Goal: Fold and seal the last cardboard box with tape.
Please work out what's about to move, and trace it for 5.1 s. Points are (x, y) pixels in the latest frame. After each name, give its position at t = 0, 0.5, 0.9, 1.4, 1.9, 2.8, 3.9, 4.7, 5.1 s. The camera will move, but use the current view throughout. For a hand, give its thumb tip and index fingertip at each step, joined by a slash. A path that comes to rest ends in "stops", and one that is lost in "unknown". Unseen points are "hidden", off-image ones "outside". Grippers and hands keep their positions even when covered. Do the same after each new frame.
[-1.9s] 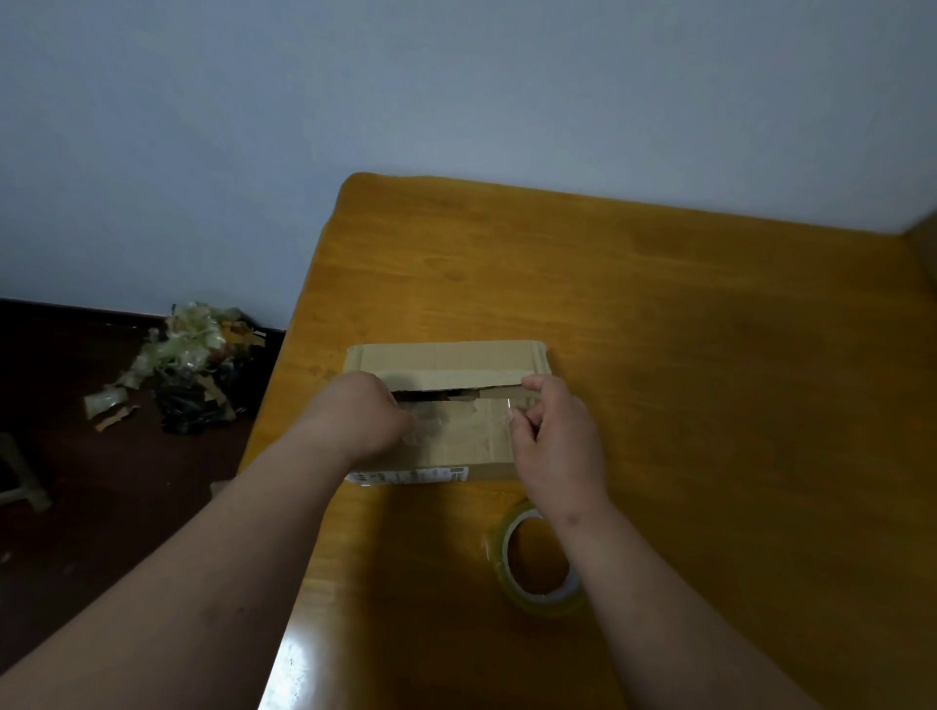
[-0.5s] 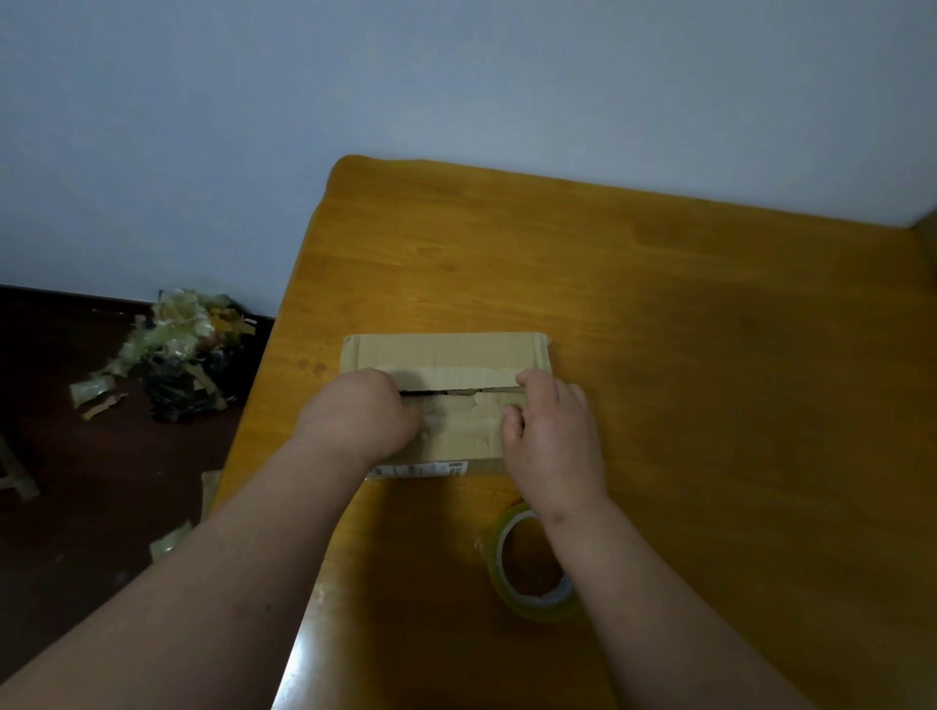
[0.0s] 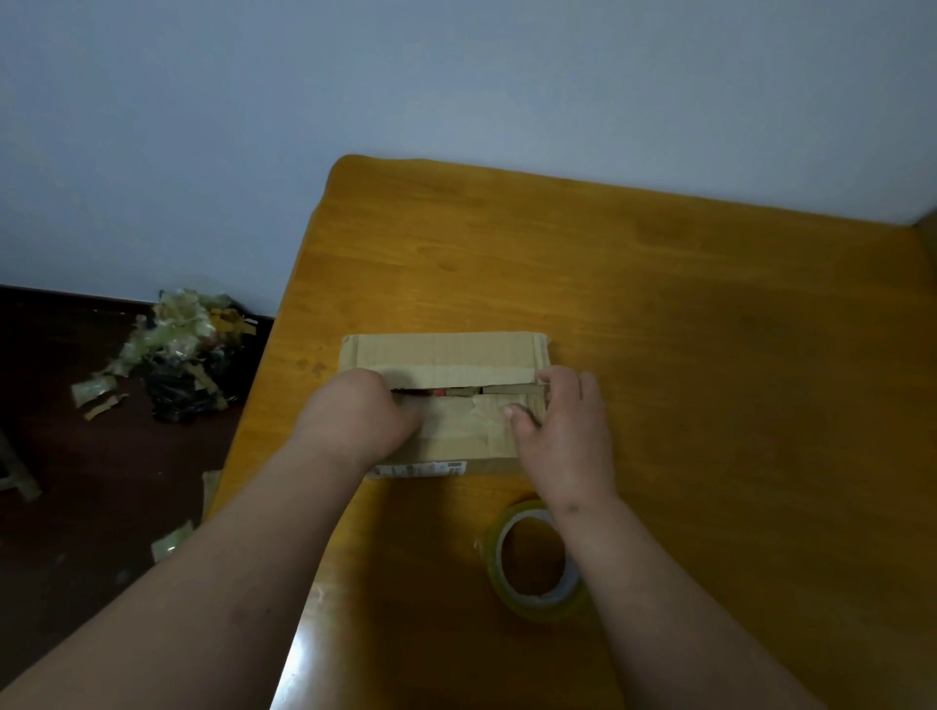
left hand: (411, 403)/(381, 429) (366, 384)/(372, 341) (427, 382)/(423, 359) (465, 394)/(458, 375) (491, 408)/(474, 410) (415, 417)/(426, 411) (457, 397)/(428, 420) (372, 396)/(394, 390) (360, 407)/(322, 356)
right hand: (511, 402)/(534, 371) (537, 393)/(555, 354) (540, 395)/(562, 360) (499, 394)/(509, 370) (496, 391)/(510, 402) (489, 411)/(506, 417) (473, 394)/(504, 430) (568, 393)/(559, 381) (511, 412)/(529, 365)

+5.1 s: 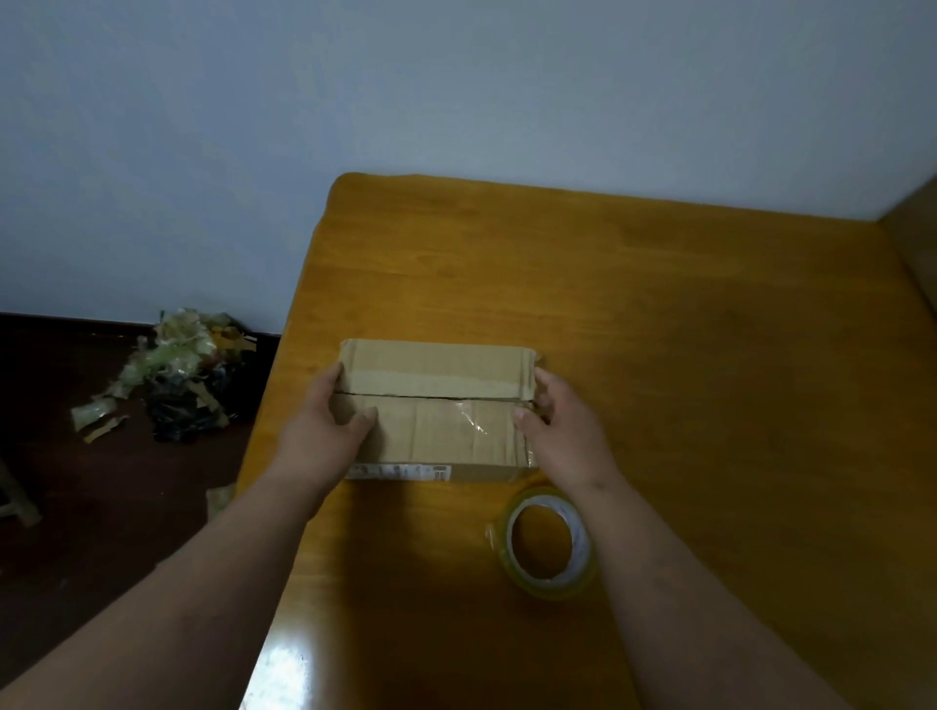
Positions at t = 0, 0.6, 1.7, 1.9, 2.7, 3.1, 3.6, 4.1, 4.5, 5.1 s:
small cardboard box: (435, 410) (417, 420) stops
roll of clear yellowish packing tape: (546, 542) (546, 542) (555, 546) (537, 578) (351, 483) (376, 401) (420, 376) (408, 359) (378, 350) (275, 329)
left hand: (372, 404)/(334, 358) (350, 402)/(317, 354) (490, 552)/(494, 562) (483, 557)/(481, 571) (150, 417)/(140, 438) (142, 370)/(124, 387) (256, 400)/(257, 406) (294, 397)/(287, 403) (312, 410)/(300, 414) (311, 426)/(322, 352)
right hand: (515, 402)/(529, 360) (572, 474)/(568, 468) (531, 583)/(533, 564) (525, 589)/(534, 575) (300, 501)/(355, 454) (318, 383)/(379, 384) (325, 322)/(343, 326) (278, 288)/(312, 300) (204, 277)/(257, 301) (196, 270)/(248, 295)

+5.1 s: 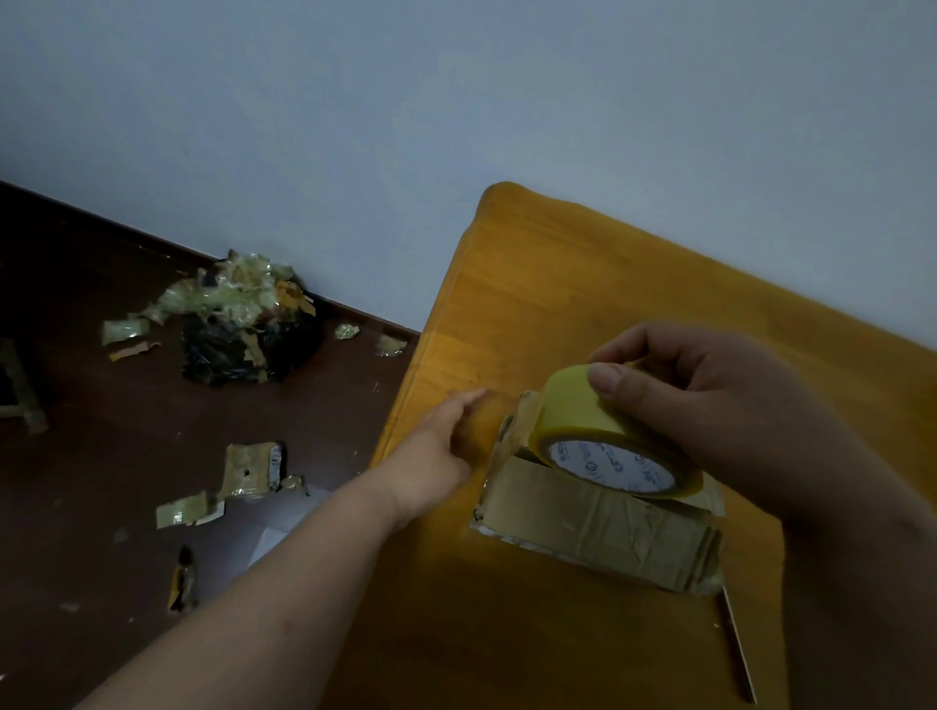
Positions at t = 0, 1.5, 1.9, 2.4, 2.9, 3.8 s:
small cardboard box: (594, 504) (596, 496) (596, 496) (597, 496) (596, 495) (619, 500)
roll of clear yellowish packing tape: (612, 433) (706, 507) (700, 503) (701, 503) (710, 501) (804, 535)
left hand: (467, 469)/(491, 390) (538, 504)/(550, 412) (540, 497)/(555, 411) (533, 431)/(552, 410) (531, 437)/(549, 386) (598, 453)/(561, 384)
right hand: (603, 370)/(579, 380) (682, 480)/(678, 460) (665, 475)/(669, 457) (669, 475)/(674, 460) (770, 481)/(708, 481) (807, 495)/(797, 508)

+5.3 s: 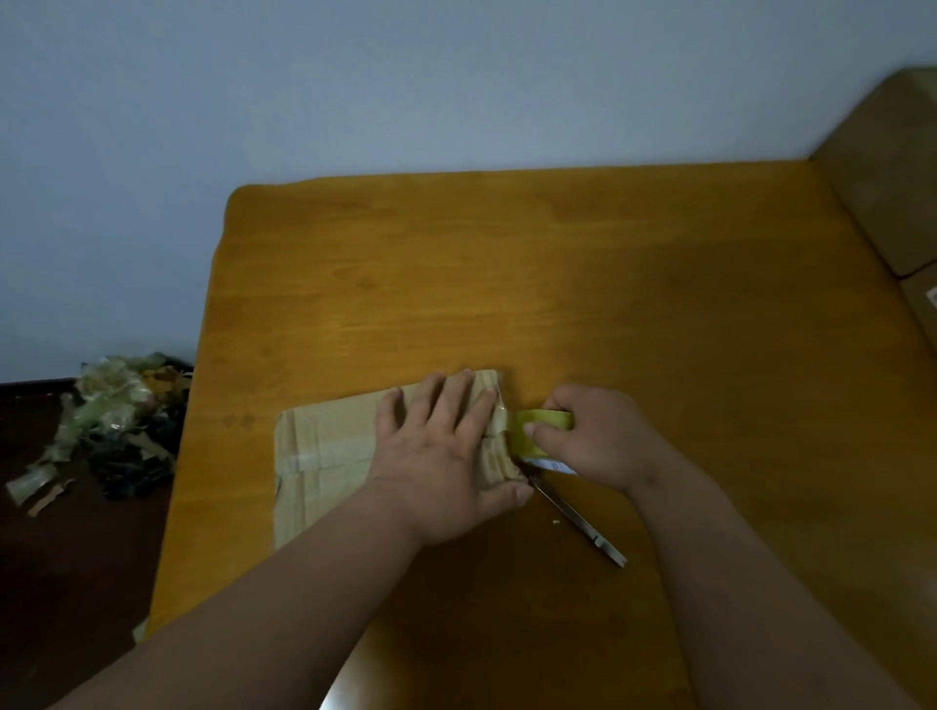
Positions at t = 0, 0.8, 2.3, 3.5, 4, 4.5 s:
small cardboard box: (392, 461) (401, 465) (249, 556) (309, 527) (292, 550) (365, 621)
roll of clear yellowish packing tape: (542, 441) (553, 439) (176, 434) (510, 478) (440, 512) (338, 540)
left hand: (530, 474)/(490, 375) (538, 506)/(509, 362) (157, 469)/(211, 411) (248, 457)/(264, 424) (239, 469)/(206, 401) (254, 532)/(243, 454)
right hand: (525, 420)/(542, 425) (524, 428)/(557, 425) (141, 373)/(221, 365) (459, 441)/(524, 440) (378, 467)/(427, 471) (287, 547)/(303, 479)

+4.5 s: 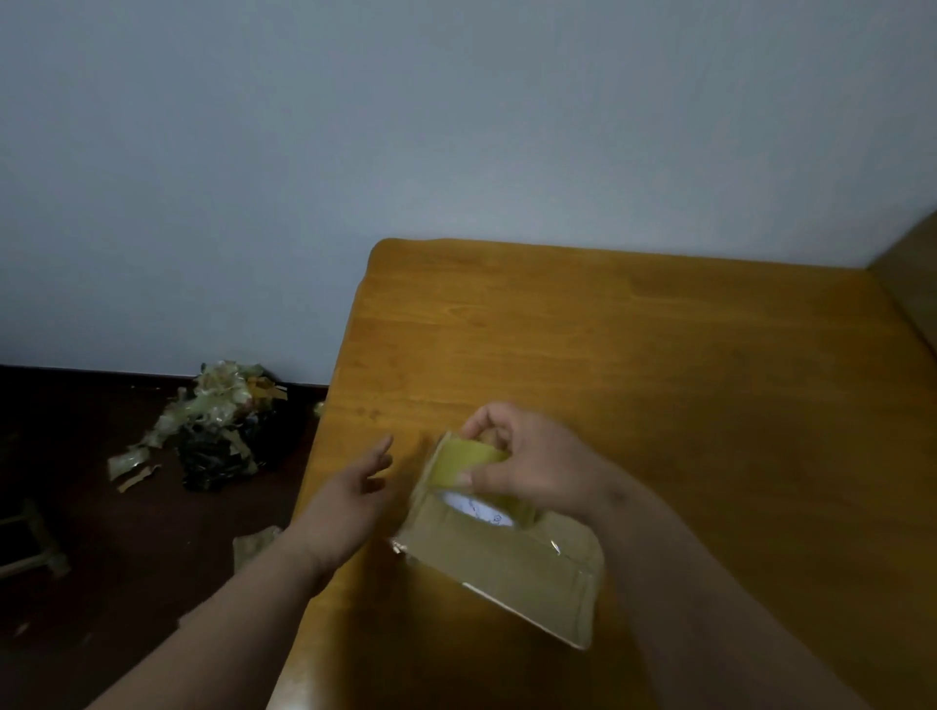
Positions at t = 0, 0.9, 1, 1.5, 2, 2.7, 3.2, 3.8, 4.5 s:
small cardboard box: (501, 547) (499, 530) (503, 532) (507, 533) (510, 537) (510, 527) (493, 494) (425, 497) (393, 488)
roll of clear yellowish packing tape: (485, 485) (582, 533) (609, 558) (667, 598) (653, 594) (650, 581) (644, 510) (408, 398) (433, 411)
left hand: (399, 485)/(394, 427) (449, 554)/(458, 432) (449, 552)/(458, 432) (450, 545)/(452, 431) (477, 523)/(467, 416) (522, 590)/(502, 464) (481, 568)/(448, 445) (438, 500)/(416, 401) (399, 472)/(392, 386)
right hand: (453, 480)/(460, 439) (574, 500)/(584, 527) (586, 525)/(609, 549) (634, 586)/(640, 579) (613, 575)/(621, 569) (631, 573)/(627, 572) (689, 525)/(676, 511) (428, 385)/(442, 402) (452, 381)/(475, 415)

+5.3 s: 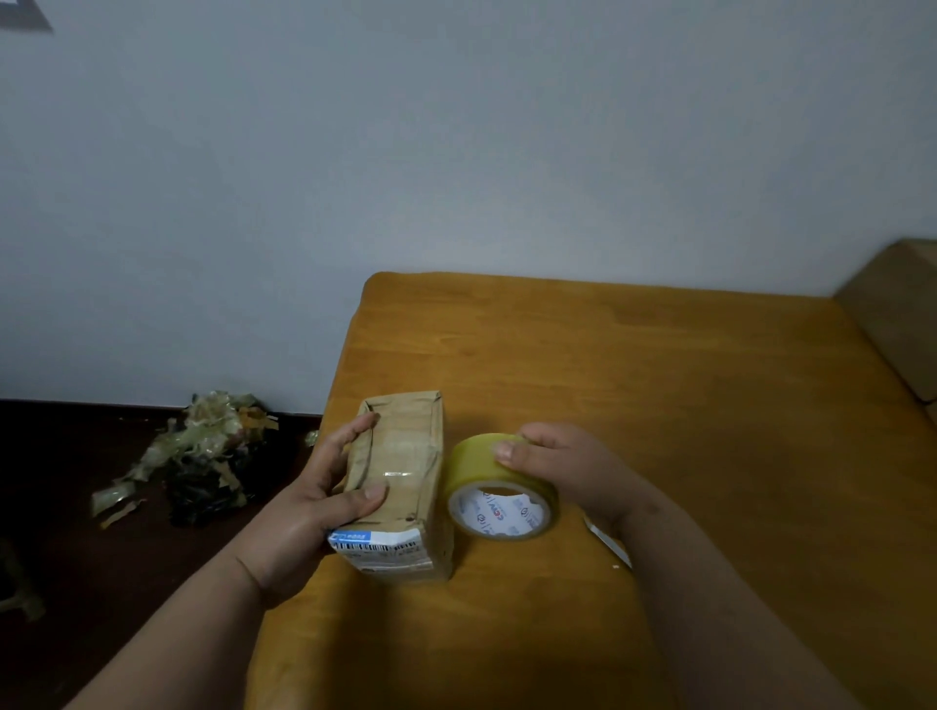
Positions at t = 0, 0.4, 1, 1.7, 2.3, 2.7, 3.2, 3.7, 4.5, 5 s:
small cardboard box: (395, 483) (386, 495) (481, 533) (511, 533) (515, 512) (512, 520) (508, 516) (480, 521) (495, 568) (494, 575)
roll of clear yellowish packing tape: (501, 486) (483, 490) (463, 500) (504, 501) (665, 519) (647, 526) (636, 535) (600, 516) (603, 500) (607, 490)
left hand: (388, 508)/(384, 408) (374, 454)/(373, 415) (385, 510)/(373, 469) (464, 561)/(456, 459) (473, 544)/(454, 453) (447, 499)/(456, 457) (540, 530)/(520, 463) (531, 535)/(520, 508) (593, 509)/(575, 485) (575, 534)/(569, 468)
right hand: (489, 449)/(509, 472) (480, 453)/(492, 473) (469, 484)/(456, 465) (493, 482)/(510, 498) (614, 496)/(661, 503) (606, 501)/(652, 522) (592, 507)/(639, 513) (600, 503)/(591, 498) (602, 486)/(593, 475) (598, 481)/(608, 475)

